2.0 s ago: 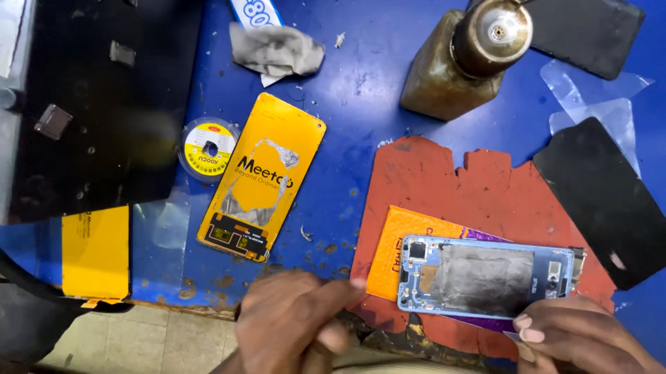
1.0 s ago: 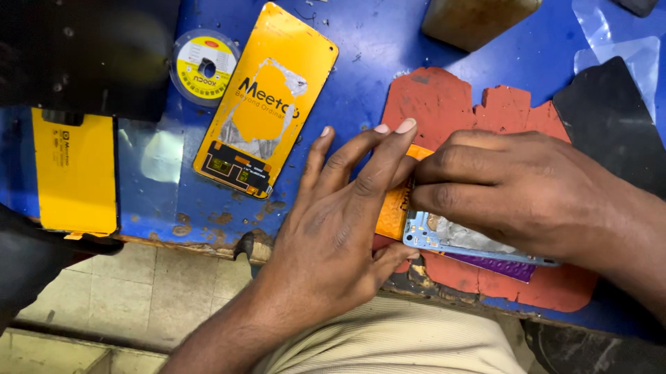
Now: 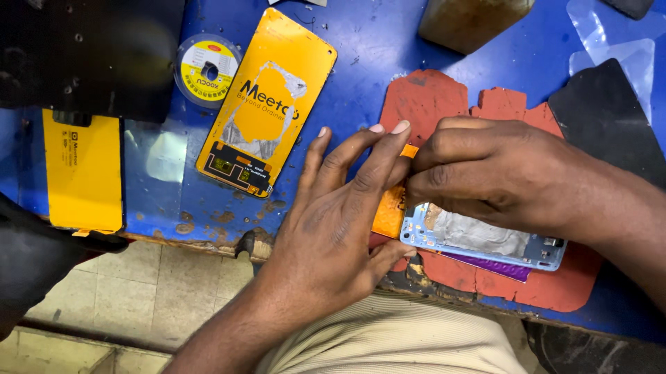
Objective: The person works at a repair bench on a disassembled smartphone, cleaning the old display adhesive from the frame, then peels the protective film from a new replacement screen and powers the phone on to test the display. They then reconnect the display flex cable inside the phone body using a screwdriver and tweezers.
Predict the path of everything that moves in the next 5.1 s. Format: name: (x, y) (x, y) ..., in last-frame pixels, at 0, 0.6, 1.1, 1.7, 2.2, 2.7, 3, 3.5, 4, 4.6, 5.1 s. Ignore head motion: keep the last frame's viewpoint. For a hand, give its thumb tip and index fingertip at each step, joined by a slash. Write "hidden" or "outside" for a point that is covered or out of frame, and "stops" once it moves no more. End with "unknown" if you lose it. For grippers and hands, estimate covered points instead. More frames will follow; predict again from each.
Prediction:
light blue smartphone body: (483, 233) (489, 238) (501, 225) (524, 214) (524, 238) (540, 296) (601, 352) outside outside stops
left hand: (408, 253)/(397, 127) (418, 263)/(412, 139) (433, 263)/(446, 147) (406, 263)/(437, 246) (337, 326)/(330, 304) outside outside outside unknown
right hand: (433, 211)/(408, 190) (441, 222)/(420, 206) (596, 197)/(595, 186) (643, 235)/(652, 215) (537, 296)/(581, 224) (558, 321)/(602, 305) (587, 352)/(623, 344) (609, 371)/(650, 372) outside outside outside

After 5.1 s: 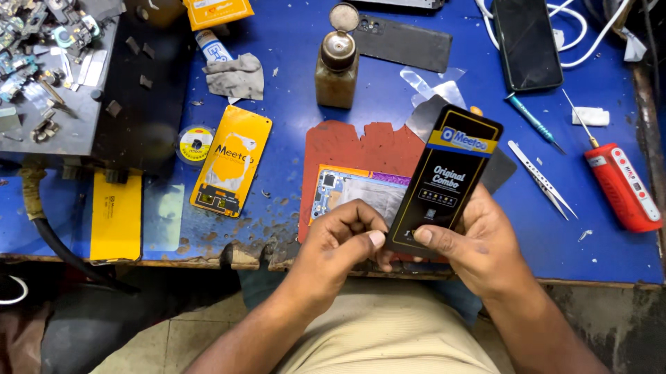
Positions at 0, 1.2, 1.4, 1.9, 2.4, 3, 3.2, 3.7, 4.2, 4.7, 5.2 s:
light blue smartphone body: (369, 199) (358, 180) (324, 165) (308, 160) (301, 170) (293, 188) (291, 191) (327, 187) (330, 195) (332, 209) (338, 213)
replacement screen with printed Meetoo protective film: (443, 181) (489, 146) (482, 154) (407, 184) (375, 185) (349, 183) (347, 184) (343, 186) (338, 196) (336, 212) (342, 216)
left hand: (377, 236)/(381, 236) (362, 217)/(335, 139) (312, 166)/(318, 103) (286, 152)/(305, 102) (297, 154)/(315, 109) (295, 161)/(329, 114) (295, 164)/(328, 112) (344, 171)/(329, 116) (344, 186)/(341, 124) (339, 186)/(344, 139) (349, 187)/(358, 150)
right hand: (421, 231)/(425, 183) (467, 195)/(493, 142) (462, 207)/(496, 142) (402, 243)/(429, 174) (383, 238)/(396, 160) (376, 231)/(386, 161) (376, 231)/(388, 160) (363, 232)/(382, 164) (363, 240)/(383, 183) (390, 236)/(385, 216) (393, 238)/(389, 219)

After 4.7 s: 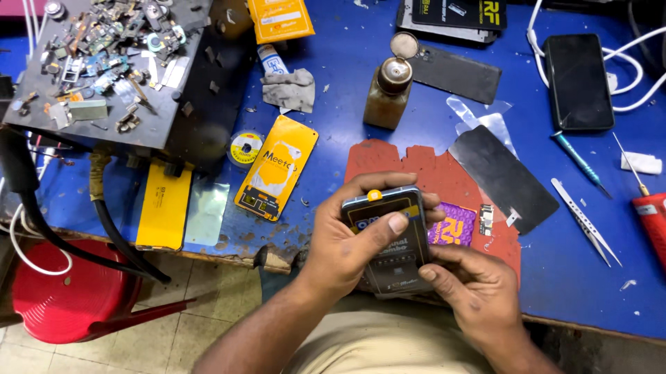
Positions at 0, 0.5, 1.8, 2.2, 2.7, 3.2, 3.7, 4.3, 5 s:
light blue smartphone body: (389, 242) (395, 247) (400, 254) (388, 250) (387, 220) (377, 214) (371, 215) stops
replacement screen with printed Meetoo protective film: (389, 244) (395, 249) (395, 258) (385, 254) (385, 222) (378, 213) (372, 214) stops
left hand: (401, 221)/(409, 174) (411, 223)/(422, 187) (373, 227)/(376, 199) (350, 224)/(350, 194) (364, 187)/(357, 155) (362, 184)/(350, 142) (362, 192)/(346, 145) (350, 180)/(340, 137) (352, 182)/(337, 141)
right hand: (430, 272)/(426, 250) (433, 275)/(430, 255) (421, 291)/(430, 272) (421, 292)/(426, 268) (435, 257)/(439, 228) (403, 275)/(425, 208) (398, 281)/(413, 212) (423, 246)/(417, 210) (429, 240)/(414, 212)

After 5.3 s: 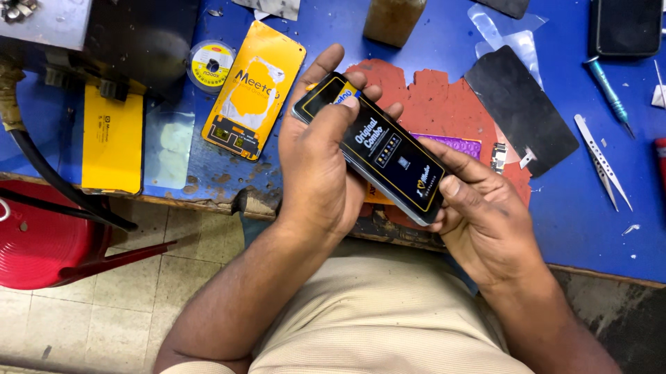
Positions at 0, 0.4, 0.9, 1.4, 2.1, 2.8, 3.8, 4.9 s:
light blue smartphone body: (373, 151) (368, 148) (391, 164) (401, 167) (389, 191) (377, 160) (362, 176) (364, 169)
replacement screen with printed Meetoo protective film: (374, 148) (370, 146) (392, 167) (402, 169) (390, 195) hidden hidden hidden
left hand: (352, 102)/(336, 50) (344, 99)/(336, 48) (378, 128)/(381, 34) (382, 138)/(395, 51) (376, 169)/(400, 107) (404, 166)/(380, 90) (377, 180)/(391, 108) (376, 173)/(391, 93)
right hand: (446, 181)/(422, 147) (435, 194)/(419, 145) (432, 219)/(448, 159) (441, 218)/(450, 158) (461, 222)/(459, 190) (423, 219)/(422, 211) (443, 220)/(437, 205) (467, 224)/(460, 212)

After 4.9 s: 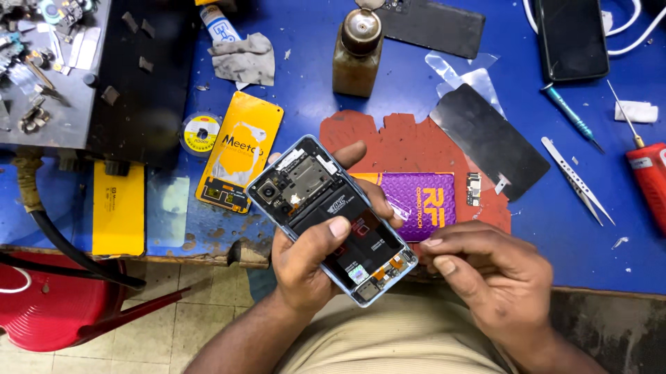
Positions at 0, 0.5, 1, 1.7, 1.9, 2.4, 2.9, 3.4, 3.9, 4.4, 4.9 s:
light blue smartphone body: (332, 220) (335, 222) (342, 247) (350, 283) (336, 238) (339, 224) (345, 213) (388, 197) (389, 210) (412, 202) (417, 193)
replacement screen with printed Meetoo protective film: hidden hidden hidden hidden hidden hidden hidden (388, 198) (389, 211) (412, 202) (417, 193)
left hand: (339, 226)/(353, 147) (350, 231)/(359, 153) (371, 262)/(376, 182) (382, 282)/(391, 211) (361, 259)/(371, 177) (349, 234)/(359, 156) (355, 217)/(358, 146) (389, 194)/(375, 149) (386, 203)/(379, 167) (368, 191)/(398, 145) (345, 152)/(447, 129)
right hand: (445, 258)/(437, 248) (428, 263)/(420, 248) (423, 259)/(420, 235) (422, 263)/(415, 250) (426, 263)/(417, 242) (423, 258)/(415, 240) (425, 245)/(427, 211) (423, 230)/(455, 169) (419, 243)/(438, 195) (440, 237)/(479, 165) (436, 255)/(471, 157)

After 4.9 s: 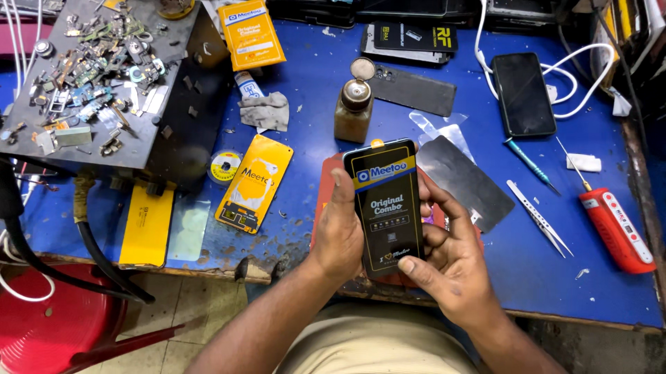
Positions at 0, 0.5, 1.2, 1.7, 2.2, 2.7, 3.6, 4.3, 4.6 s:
light blue smartphone body: (387, 209) (383, 208) (382, 203) (387, 194) (262, 30) (263, 61) (393, 104) (370, 98) (369, 98)
replacement screen with printed Meetoo protective film: (387, 209) (383, 208) (382, 203) (387, 194) (262, 30) (263, 61) (393, 104) (370, 98) (369, 98)
left hand: (331, 173)/(409, 162) (325, 167)/(404, 164) (341, 188)/(412, 185) (340, 173)/(410, 188) (198, 26)/(298, 26) (208, 47)/(292, 45) (358, 72)/(419, 87) (333, 76)/(396, 85) (331, 73)/(394, 82)
right hand: (404, 260)/(430, 184) (388, 279)/(430, 183) (389, 273)/(436, 184) (385, 270)/(429, 177) (390, 136)/(405, 68) (287, 32)/outside (464, 102)/(466, 92) (409, 142)/(406, 105) (386, 171)/(369, 133)

